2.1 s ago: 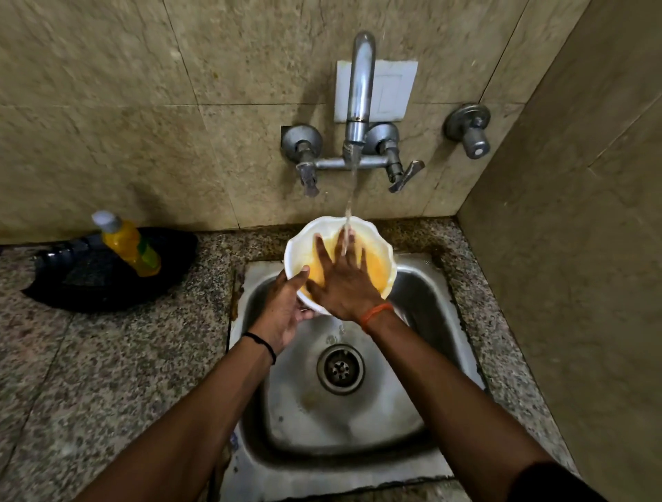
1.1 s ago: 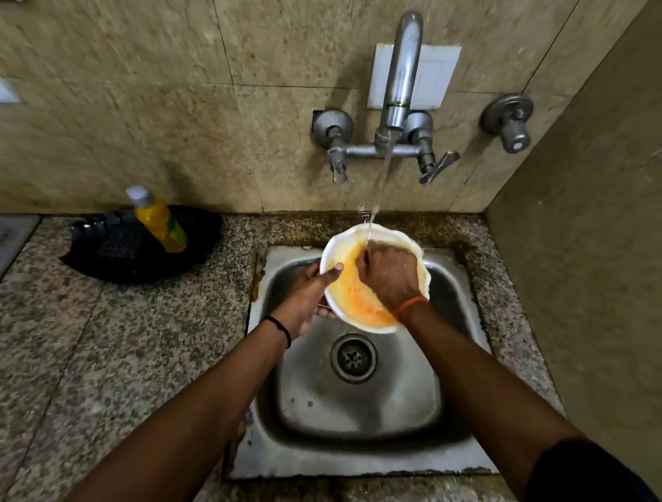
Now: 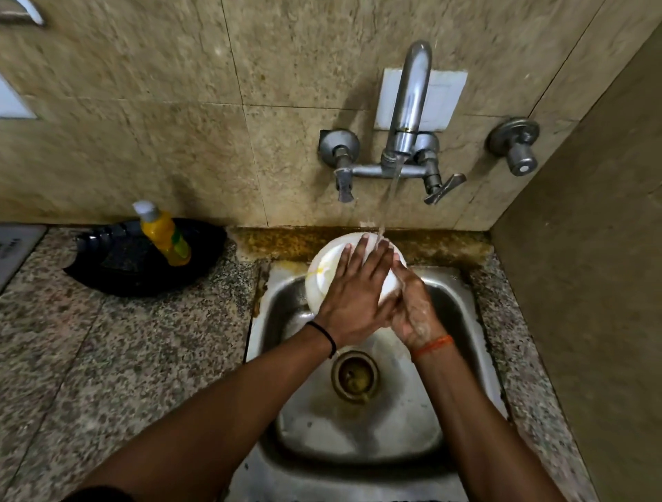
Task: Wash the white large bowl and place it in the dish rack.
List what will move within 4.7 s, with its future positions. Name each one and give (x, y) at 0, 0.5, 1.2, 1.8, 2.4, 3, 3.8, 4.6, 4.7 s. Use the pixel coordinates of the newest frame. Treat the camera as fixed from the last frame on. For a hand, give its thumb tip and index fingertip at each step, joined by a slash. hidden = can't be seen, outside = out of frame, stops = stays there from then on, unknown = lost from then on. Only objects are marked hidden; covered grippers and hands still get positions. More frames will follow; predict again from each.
large white bowl: (350, 274) (370, 277) (358, 274) (343, 273) (330, 266) (371, 280) (350, 291) (362, 277) (361, 276)
left hand: (393, 289)/(390, 247) (359, 269)/(324, 249) (325, 283)/(331, 278) (308, 284)/(313, 280) (306, 276)/(311, 273) (371, 267)/(373, 258) (336, 281)/(339, 270) (358, 326)/(369, 306) (374, 329)/(368, 297)
right hand: (387, 257)/(375, 252) (407, 261)/(381, 258) (389, 288)/(382, 276) (367, 282)/(368, 270) (356, 250)/(355, 253) (377, 240)/(378, 232) (368, 204)/(360, 201) (390, 281)/(385, 271) (386, 285)/(385, 271)

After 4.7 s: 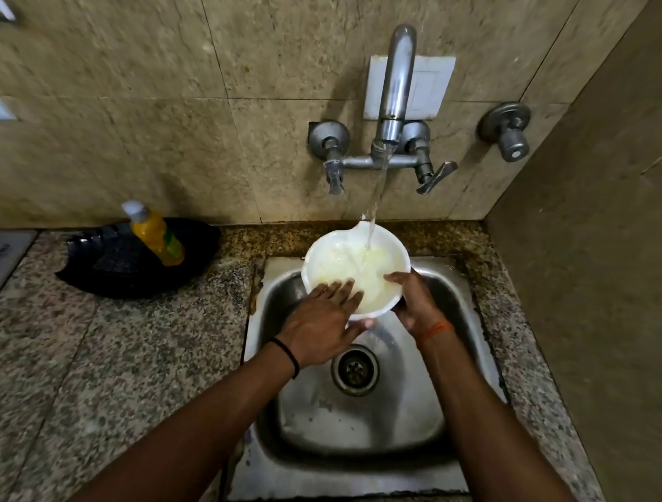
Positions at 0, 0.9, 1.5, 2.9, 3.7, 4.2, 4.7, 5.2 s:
large white bowl: (356, 269) (372, 278) (354, 272) (377, 250) (360, 266) (361, 264) (387, 264) (375, 278)
left hand: (370, 322)/(363, 290) (376, 343)/(379, 309) (379, 276)/(355, 241) (353, 290)/(374, 284) (330, 277)/(328, 271) (327, 259)/(329, 264) (387, 225)/(393, 220) (359, 235)/(376, 229)
right hand: (381, 277)/(380, 263) (400, 283)/(389, 284) (386, 269)/(378, 267) (385, 274)/(389, 267) (383, 262)/(413, 221) (349, 280)/(330, 259) (414, 168)/(414, 181) (404, 208)/(419, 204)

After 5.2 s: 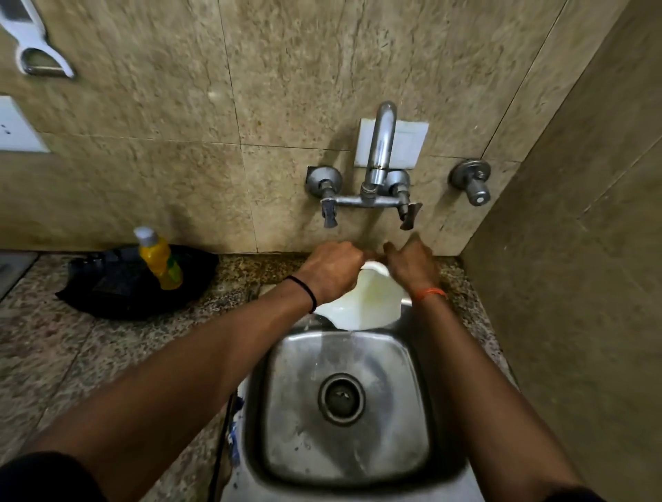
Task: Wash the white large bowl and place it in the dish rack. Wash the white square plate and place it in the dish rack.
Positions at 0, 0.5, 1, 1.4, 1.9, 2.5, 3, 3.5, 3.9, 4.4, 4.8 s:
large white bowl: (364, 298) (268, 337) (4, 345) outside outside outside outside outside outside stops
left hand: (350, 261)/(364, 258) (227, 301)/(247, 283) outside outside outside outside outside outside outside outside outside
right hand: (389, 240)/(401, 238) (260, 327)/(248, 349) (11, 339)/(35, 307) outside outside outside outside outside outside outside outside

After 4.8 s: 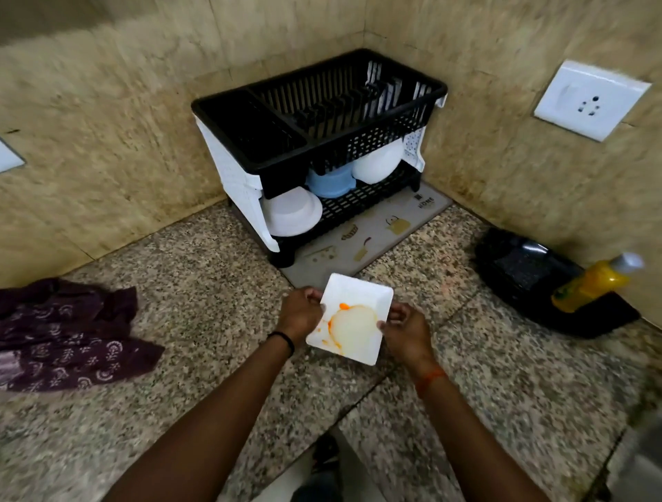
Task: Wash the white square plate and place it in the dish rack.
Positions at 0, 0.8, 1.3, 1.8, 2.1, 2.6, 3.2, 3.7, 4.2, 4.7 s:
white square plate: (351, 318) outside outside outside outside outside outside outside outside outside
left hand: (321, 308)/(323, 303) outside outside outside outside outside outside outside outside outside
right hand: (379, 326)/(382, 310) outside outside outside outside outside outside outside outside outside

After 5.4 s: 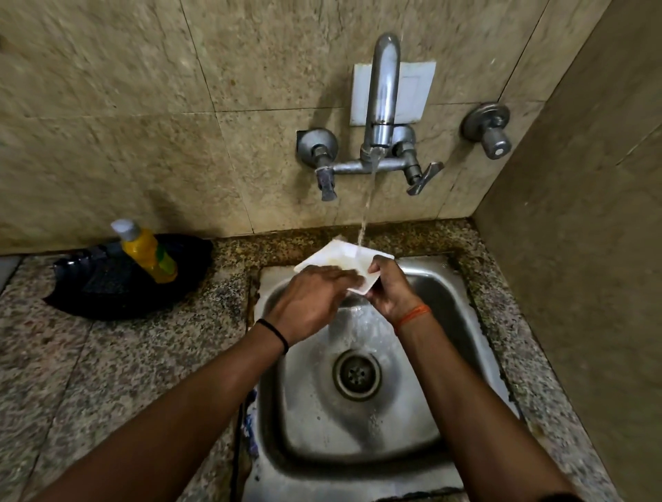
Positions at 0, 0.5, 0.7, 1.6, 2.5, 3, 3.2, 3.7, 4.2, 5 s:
white square plate: (344, 266) (359, 253) (352, 253) (369, 268) (361, 295) (351, 298) (360, 299) (363, 271) (373, 270) (391, 267)
left hand: (346, 292)/(363, 278) (357, 238)/(360, 235) (333, 227)/(331, 235) (354, 254)/(357, 254) (334, 275)/(349, 282) (347, 280)/(333, 283) (365, 288)/(341, 251) (376, 292)/(383, 280) (377, 260)/(375, 261) (389, 267)/(371, 266)
right hand: (369, 270)/(358, 259) (370, 235)/(359, 243) (368, 248)/(368, 252) (414, 168)/(411, 185) (338, 305)/(334, 272) (362, 275)/(355, 276) (368, 283)/(360, 276) (385, 268)/(377, 270) (388, 256)/(386, 229) (416, 172)/(423, 180)

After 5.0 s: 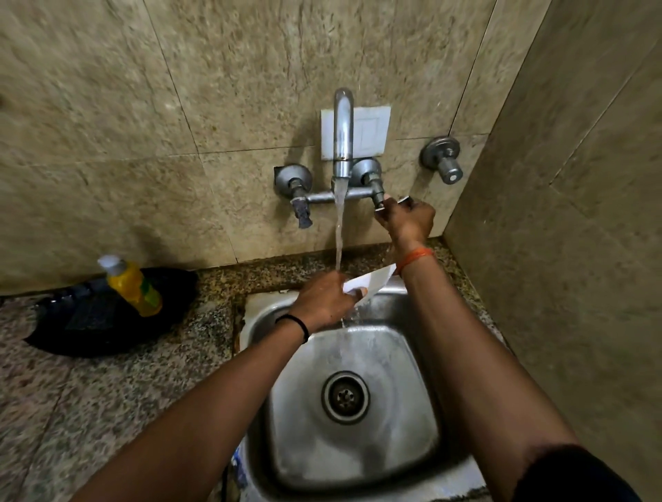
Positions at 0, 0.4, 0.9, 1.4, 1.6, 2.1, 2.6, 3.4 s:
white square plate: (366, 285) (339, 272) (253, 350) outside outside outside outside outside
left hand: (364, 285)/(348, 285) (338, 276)/(328, 278) (214, 337)/(214, 334) outside outside outside outside outside
right hand: (382, 198)/(388, 205) (352, 224)/(374, 222) (262, 337)/(253, 332) outside outside outside outside outside

